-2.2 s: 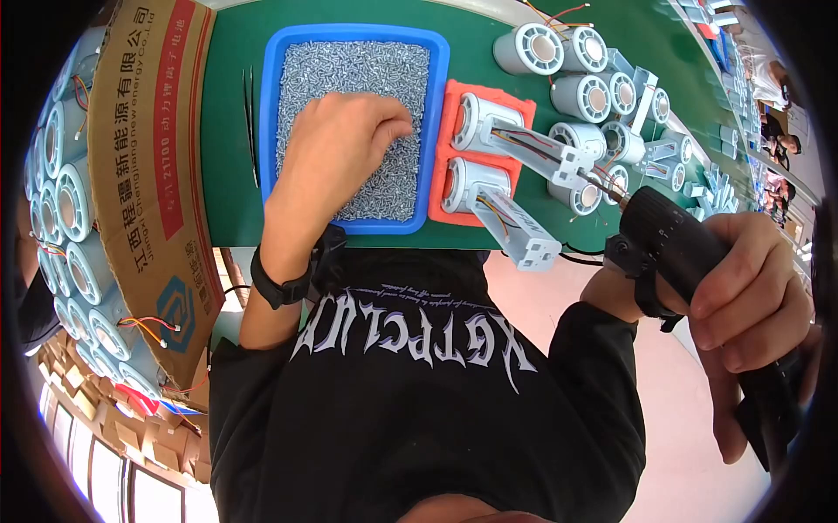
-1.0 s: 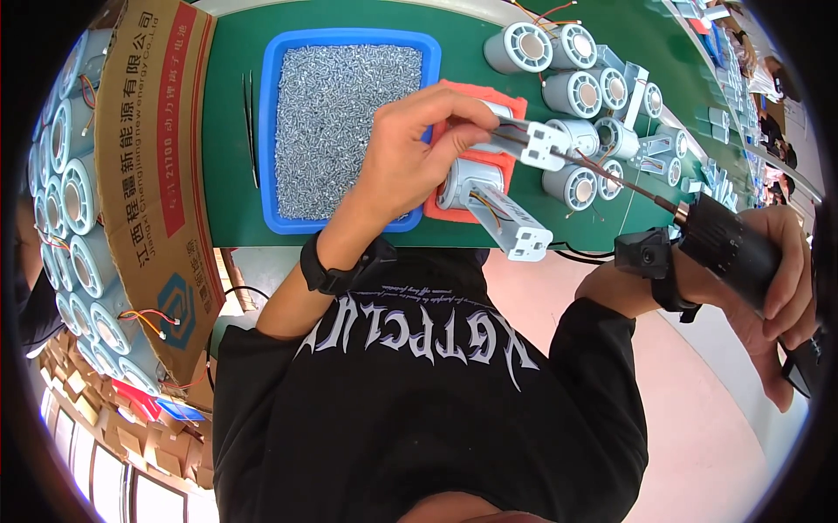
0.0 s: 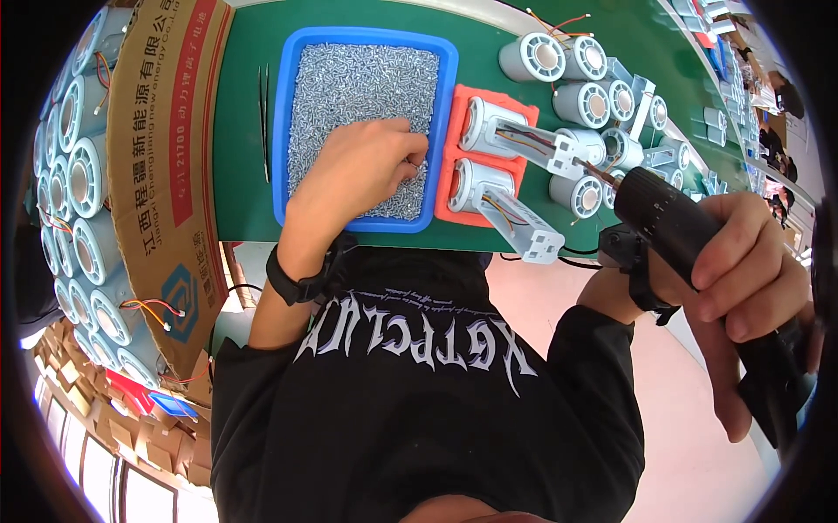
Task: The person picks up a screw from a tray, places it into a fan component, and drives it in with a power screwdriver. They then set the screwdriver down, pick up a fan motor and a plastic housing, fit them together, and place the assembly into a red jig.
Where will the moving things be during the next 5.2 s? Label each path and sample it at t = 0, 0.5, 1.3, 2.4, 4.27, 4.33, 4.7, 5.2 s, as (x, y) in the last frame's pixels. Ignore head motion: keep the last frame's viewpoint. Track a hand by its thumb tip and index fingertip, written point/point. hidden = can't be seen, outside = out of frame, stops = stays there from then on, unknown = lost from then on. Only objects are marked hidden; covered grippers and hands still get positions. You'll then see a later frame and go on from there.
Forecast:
black power screwdriver: (700, 255) (702, 244) (706, 211) (728, 264) (550, 176) (536, 174) (527, 164) (523, 168)
light blue fan with handle: (511, 135) (511, 135) (511, 135) (511, 135) (517, 134) (509, 134) (521, 25) hidden
light blue fan with handle: (498, 203) (498, 203) (498, 203) (498, 203) (500, 196) (502, 172) (459, 69) outside
left hand: (405, 170)/(413, 157) (423, 126)/(430, 116) (490, 133)/(498, 113) (492, 152)/(504, 134) (479, 200)/(500, 170) (484, 193)/(500, 154) (446, 52)/(436, 4) unknown
right hand: (705, 453)/(769, 401) (711, 436)/(773, 370) (723, 403)/(788, 303) (755, 404)/(775, 335) (539, 179)/(551, 138) (508, 184)/(523, 142) (504, 182)/(533, 141) (505, 195)/(541, 147)

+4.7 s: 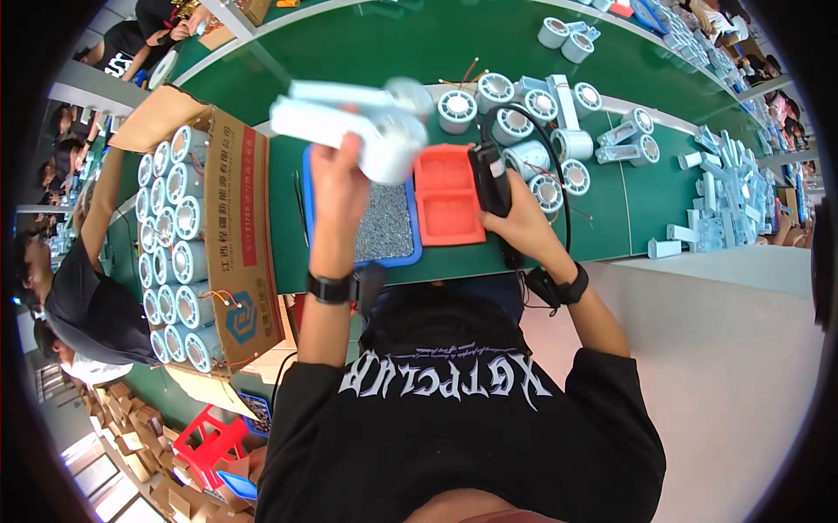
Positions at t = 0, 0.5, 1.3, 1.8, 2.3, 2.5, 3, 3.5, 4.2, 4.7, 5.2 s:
light blue fan with handle: (367, 99) outside outside outside outside hidden hidden hidden hidden hidden hidden
light blue fan with handle: (354, 133) (338, 11) outside outside outside hidden hidden hidden hidden hidden hidden
light blue cylindrical fan motor: (457, 111) (457, 111) (457, 111) (460, 107) (434, 120) (441, 164) (439, 172) stops
light blue cylindrical fan motor: (574, 177) (574, 177) (574, 177) (574, 177) (570, 177) (571, 177) (569, 195) (441, 218) stops
left hand: (368, 131)/(364, 108) (327, 11)/(328, 11) (286, 12)/(287, 4) (459, 129)/(467, 94) (427, 146)/(421, 107) (436, 187)/(428, 153) (436, 189)/(423, 168) (432, 188)/(430, 161) (418, 194)/(416, 167) stops
right hand: (481, 214)/(492, 174) (485, 223)/(497, 175) (485, 225)/(486, 177) (562, 221)/(568, 188) (564, 196)/(580, 161) (562, 195)/(579, 164) (553, 228)/(559, 152) (442, 244)/(444, 196) (696, 168)/(710, 176) (691, 214)/(708, 228) (688, 214)/(703, 212)

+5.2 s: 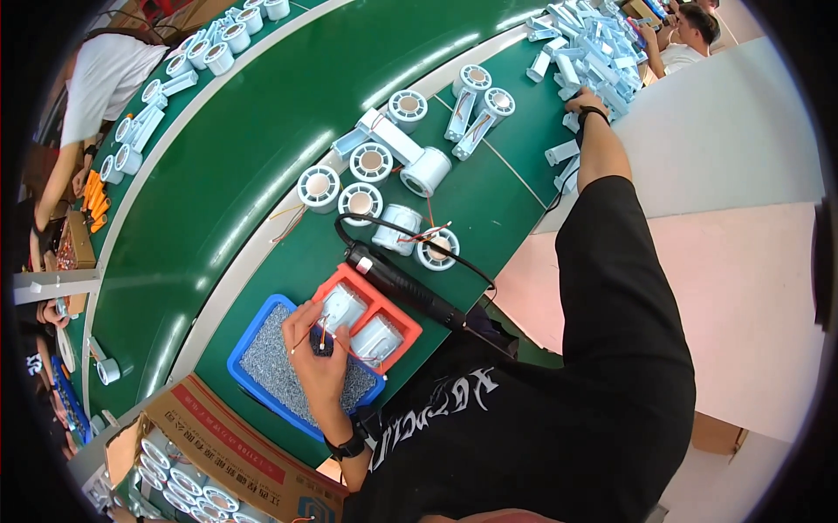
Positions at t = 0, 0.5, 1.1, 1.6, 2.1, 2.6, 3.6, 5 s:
light blue plastic handle housing: hidden (524, 129) (540, 227) (375, 326) (363, 333) (343, 324) (316, 325) (325, 318)
left hand: (344, 330)/(320, 309) (340, 319)/(321, 299) (324, 315)/(326, 300) (340, 306)/(336, 294) (344, 304)/(341, 297) (342, 310)/(317, 291) (362, 316)/(326, 299) (358, 359)/(339, 338)
right hand: (566, 106)/(577, 91) (508, 118)/(514, 95) (543, 224)/(517, 161) (384, 316)/(349, 275) (378, 310)/(342, 301) (360, 306)/(327, 288) (348, 308)/(327, 286) (516, 132)/(520, 112)

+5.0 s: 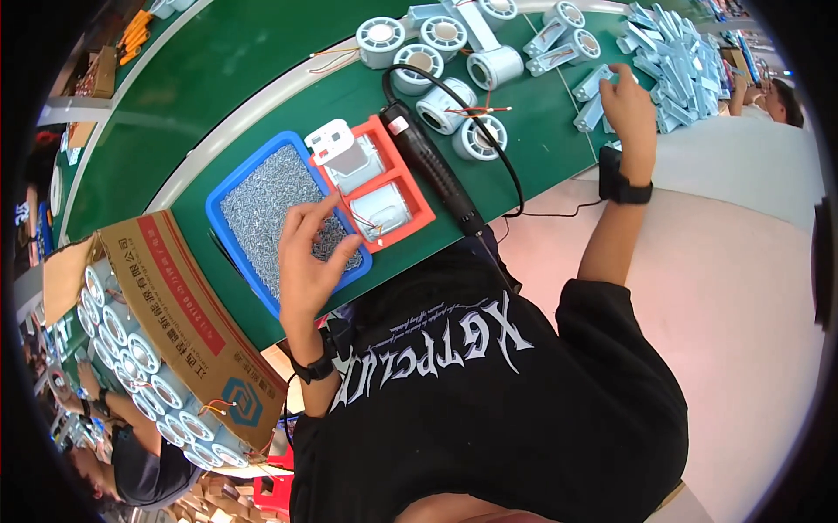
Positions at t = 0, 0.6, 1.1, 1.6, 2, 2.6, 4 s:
light blue plastic handle housing: (592, 84) (575, 83) (537, 104) (425, 227) (417, 240) (407, 230) (388, 207)
left hand: (350, 233)/(339, 201) (389, 239)/(400, 219) (391, 223)/(394, 205) (396, 227)/(397, 210) (398, 231)/(396, 211) (387, 231)/(368, 195) (406, 229)/(375, 190)
right hand: (591, 77)/(601, 63) (560, 94)/(580, 82) (528, 107)/(538, 87) (436, 256)/(425, 180) (419, 253)/(400, 212) (410, 232)/(386, 208) (397, 225)/(371, 193)

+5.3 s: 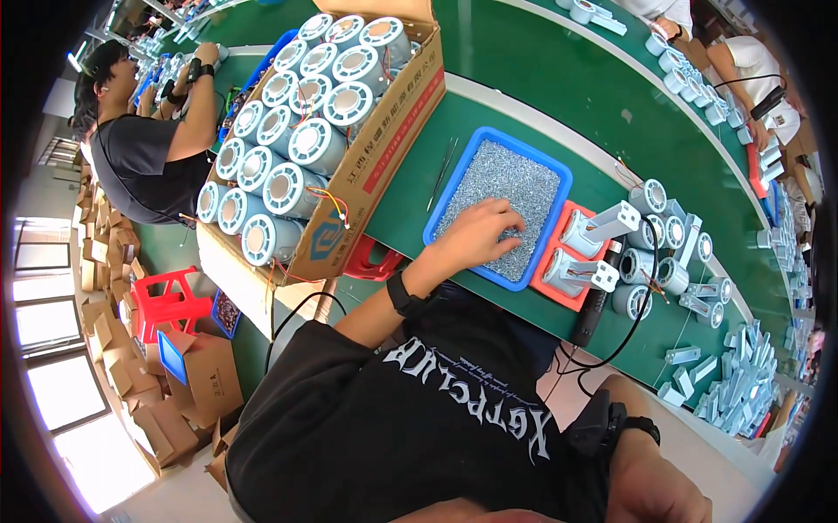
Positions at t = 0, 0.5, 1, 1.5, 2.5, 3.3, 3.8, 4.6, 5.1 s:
black power screwdriver: (593, 303) (593, 303) (593, 303) (593, 303) (593, 303) (716, 452) (742, 425) (725, 335) (732, 337)
left hand: (516, 245)/(518, 231) (515, 245)/(518, 232) (518, 238)/(519, 235) (520, 238)/(526, 234) (523, 231)/(526, 225) (536, 237)/(540, 233) (562, 273)/(565, 267) (572, 283)/(583, 278) (626, 194)/(623, 186)

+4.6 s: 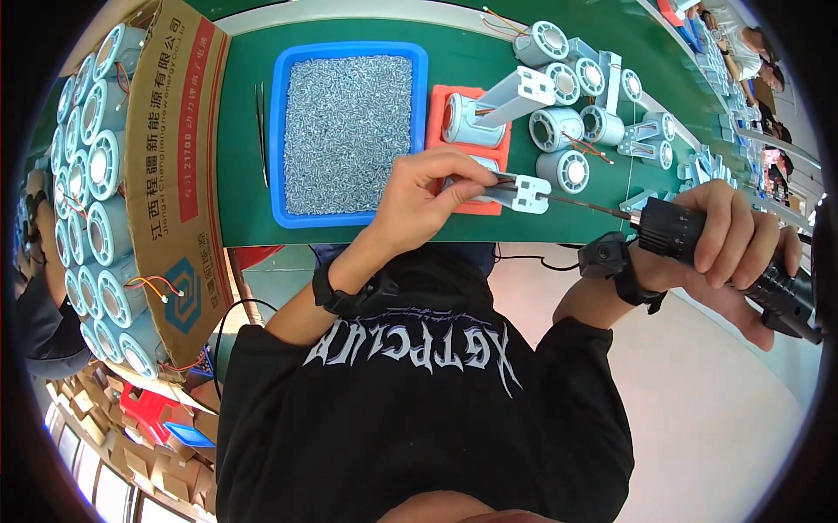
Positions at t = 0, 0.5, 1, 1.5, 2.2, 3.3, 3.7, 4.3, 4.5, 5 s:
black power screwdriver: (727, 255) (746, 285) (719, 316) (742, 290) (703, 309) (670, 297) (655, 261) (721, 283) (721, 277) (715, 273)
light blue cylindrical fan motor: hidden hidden outside outside (475, 45) stops
left hand: (477, 185)/(488, 176) (510, 55)/(500, 44) outside (450, 13)/outside (356, 139)/(349, 122) (452, 182)/(459, 173) (460, 185)/(467, 174) (461, 187)/(464, 176) (460, 194)/(461, 180) (467, 202)/(468, 190)
right hand: (752, 368)/(779, 280) (733, 380)/(773, 292) (712, 325)/(690, 312) (716, 344)/(725, 303) (696, 429)/(784, 333) (685, 425)/(756, 364) (707, 402)/(753, 317) (760, 388)/(775, 345) (770, 382)/(782, 333) (767, 385)/(793, 329)

